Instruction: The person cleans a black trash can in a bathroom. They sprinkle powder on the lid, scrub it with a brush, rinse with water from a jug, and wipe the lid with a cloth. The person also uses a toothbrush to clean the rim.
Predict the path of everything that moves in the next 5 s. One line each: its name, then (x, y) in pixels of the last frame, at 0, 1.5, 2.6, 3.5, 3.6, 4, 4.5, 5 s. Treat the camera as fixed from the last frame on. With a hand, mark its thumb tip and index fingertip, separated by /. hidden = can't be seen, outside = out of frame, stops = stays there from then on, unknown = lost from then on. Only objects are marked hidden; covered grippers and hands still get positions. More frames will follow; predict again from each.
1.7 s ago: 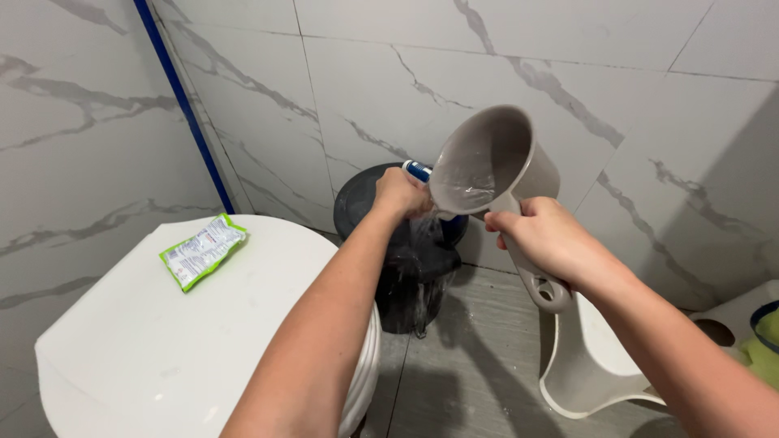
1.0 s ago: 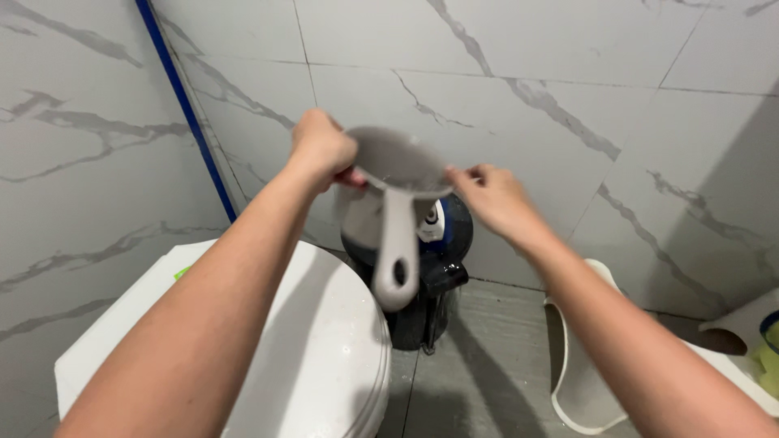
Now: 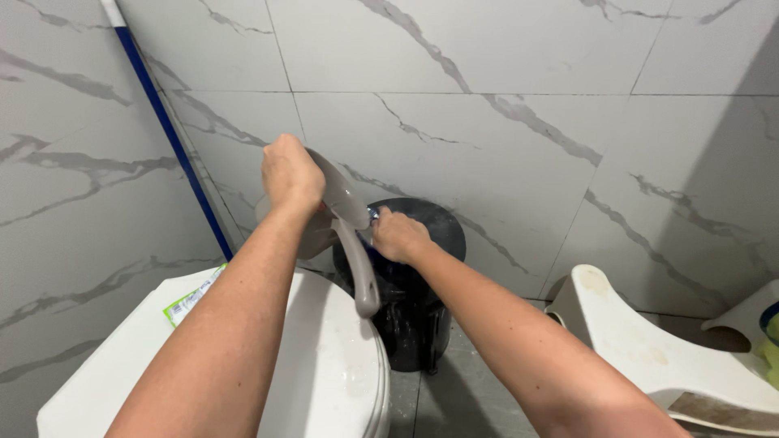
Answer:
gray plastic water dipper: (331, 207) (343, 196) (314, 199) (275, 296) (272, 296) (312, 291) (253, 300) (211, 312)
blue and white scrub brush: (374, 221) (401, 230) (361, 238) (386, 257) (376, 263) (378, 253) (366, 251) (368, 238)
left hand: (298, 168)/(305, 168) (308, 163)/(315, 155) (272, 172)/(276, 157) (219, 284)/(222, 264) (219, 285)/(216, 263) (290, 264)/(278, 222) (306, 340)/(245, 378) (314, 309)/(264, 283)
right hand: (376, 222)/(386, 218) (389, 238)/(385, 230) (357, 253)/(359, 243) (406, 272)/(393, 233) (394, 263)/(377, 230) (395, 258)/(378, 232) (381, 258)/(372, 232) (379, 233)/(366, 208)

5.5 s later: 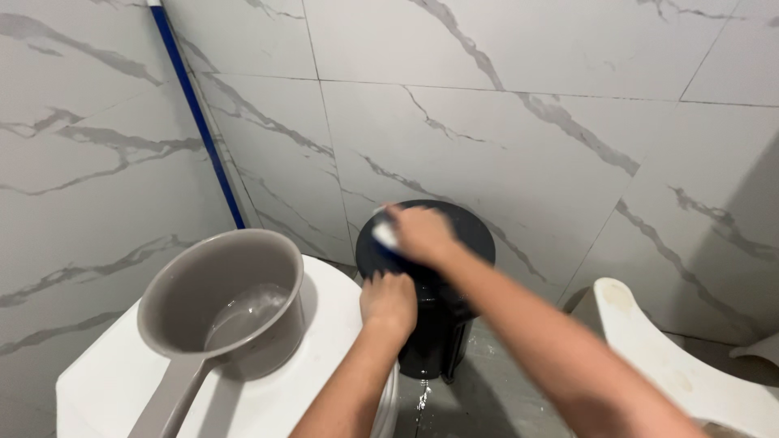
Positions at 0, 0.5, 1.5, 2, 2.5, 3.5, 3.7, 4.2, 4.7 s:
blue and white scrub brush: (388, 236) (371, 216) (457, 219) (445, 242) (464, 208) (535, 272) (531, 332) (521, 393) (523, 399)
black pedal trash can: (426, 286) (426, 286) (426, 286) (426, 286) (426, 286) (428, 271) (429, 273) (451, 305) (455, 292)
left hand: (402, 292)/(403, 294) (415, 305)/(403, 294) (411, 295)/(409, 300) (404, 298)/(407, 282) (404, 298)/(404, 287) (390, 257)/(382, 262) (395, 272)/(392, 270) (450, 339)/(439, 303) (508, 295)/(486, 291)
right hand: (395, 230)/(387, 206) (374, 220)/(375, 198) (467, 219)/(469, 192) (454, 251)/(463, 212) (477, 204)/(475, 177) (549, 256)/(552, 257) (536, 314)/(542, 308) (520, 397)/(525, 374) (528, 321)/(539, 304)

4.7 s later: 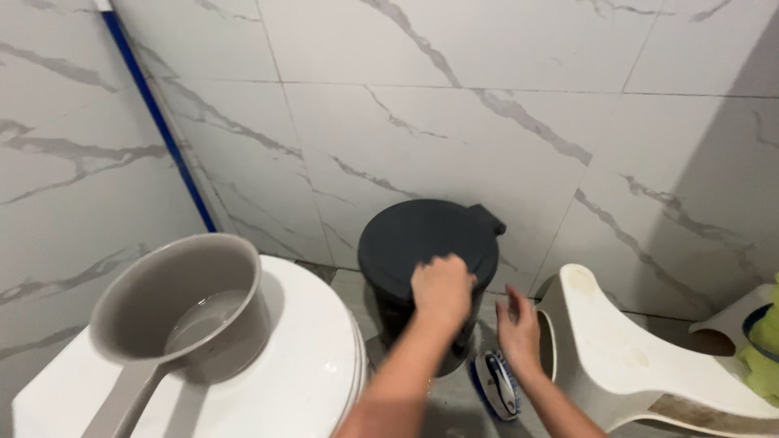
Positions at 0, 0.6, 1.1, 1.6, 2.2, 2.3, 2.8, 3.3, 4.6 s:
gray plastic water dipper: (183, 311) (183, 311) (183, 311) (302, 267) (411, 158) (417, 157) (323, 200) (196, 303) (196, 299)
black pedal trash can: (426, 277) (431, 276) (421, 280) (435, 287) (462, 303) (461, 297) (457, 297) (439, 297) (433, 288)
left hand: (475, 277)/(455, 275) (239, 343)/(171, 278) (165, 385)/(80, 340) (266, 304)/(243, 273) (428, 195)/(429, 190) (424, 202)/(426, 197) (276, 250)/(287, 198) (113, 373)/(100, 333) (356, 312)/(353, 274)
right hand: (499, 303)/(509, 286) (421, 297)/(422, 266) (422, 232)/(433, 214) (559, 119)/(568, 126) (536, 131)/(536, 119) (535, 131)/(534, 121) (511, 176)/(513, 157) (478, 334)/(460, 278) (484, 248)/(485, 242)

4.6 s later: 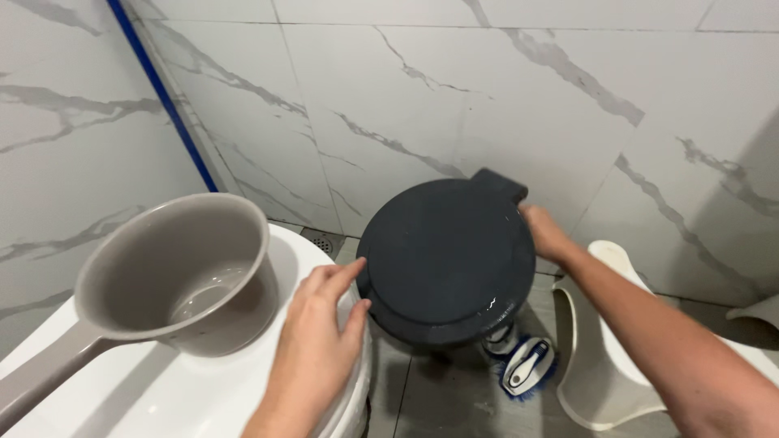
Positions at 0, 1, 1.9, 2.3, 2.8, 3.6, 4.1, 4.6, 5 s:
black pedal trash can: (446, 270) (479, 234) (407, 221) (435, 270) (428, 280) (435, 274) (440, 232) stops
left hand: (364, 302)/(361, 255) (345, 312)/(360, 274) (347, 316)/(360, 278) (352, 329)/(363, 290) (353, 328)/(362, 287) (322, 278)/(319, 235) (146, 227)/(131, 180) outside outside
right hand: (504, 227)/(504, 220) (378, 221)/(374, 219) (463, 182)/(464, 148) (500, 217)/(497, 207) (500, 219)/(492, 221) (505, 257)/(514, 234) (443, 237)/(455, 186) (314, 184)/(328, 107) (243, 86)/(283, 17)

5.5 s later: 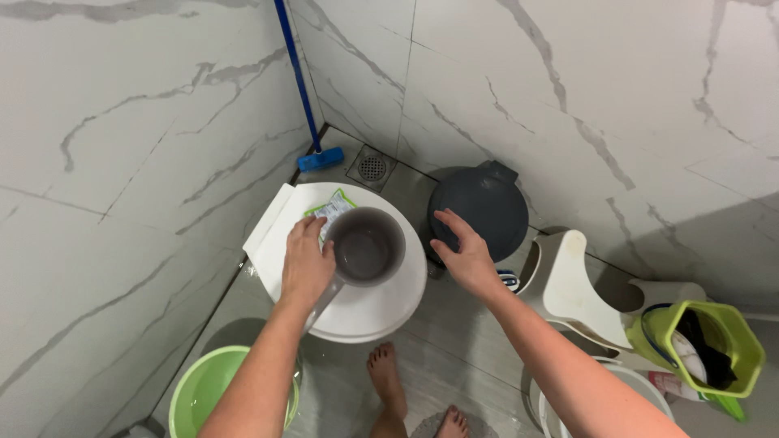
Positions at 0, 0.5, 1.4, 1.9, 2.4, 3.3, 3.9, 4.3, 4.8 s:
green and white powder sachet: (331, 208) (331, 208) (347, 166) (466, 212) (476, 281) (517, 288) (524, 277) (496, 280) (490, 276)
left hand: (329, 243)/(321, 218) (317, 217)/(310, 203) (343, 169)/(341, 170) (457, 205)/(456, 207) (435, 202)/(438, 190) (441, 254)/(446, 242) (432, 252)/(435, 240) (423, 251)/(425, 240) (407, 250)/(410, 239)
right hand: (434, 243)/(438, 212) (424, 223)/(424, 204) (427, 217)/(423, 207) (470, 215)/(456, 214) (487, 288)/(469, 284) (533, 293)/(537, 291) (525, 271)/(530, 267) (506, 292)/(497, 289) (495, 288)/(482, 277)

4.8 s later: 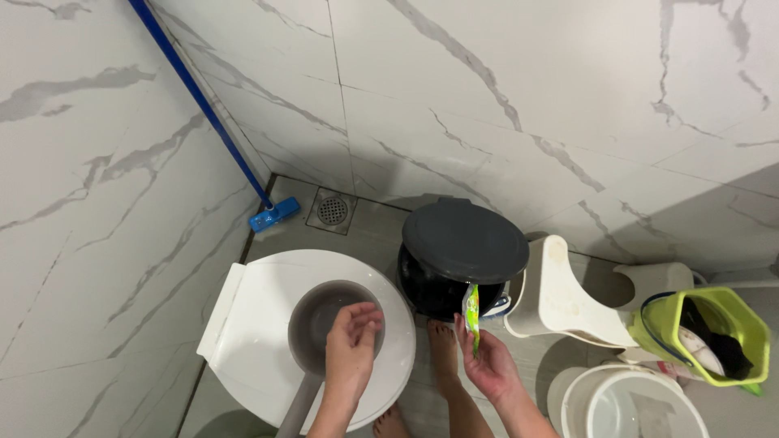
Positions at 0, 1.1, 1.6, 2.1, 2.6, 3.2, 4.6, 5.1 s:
green and white powder sachet: (471, 314) (487, 319) (444, 323) (380, 413) outside outside outside outside
left hand: (373, 324)/(374, 308) (359, 334)/(360, 319) (376, 362)/(364, 330) outside/(339, 387) outside outside outside outside
right hand: (479, 329)/(462, 318) (494, 326)/(474, 319) (453, 325)/(429, 324) (398, 397)/(387, 435) outside/(289, 429) outside outside outside

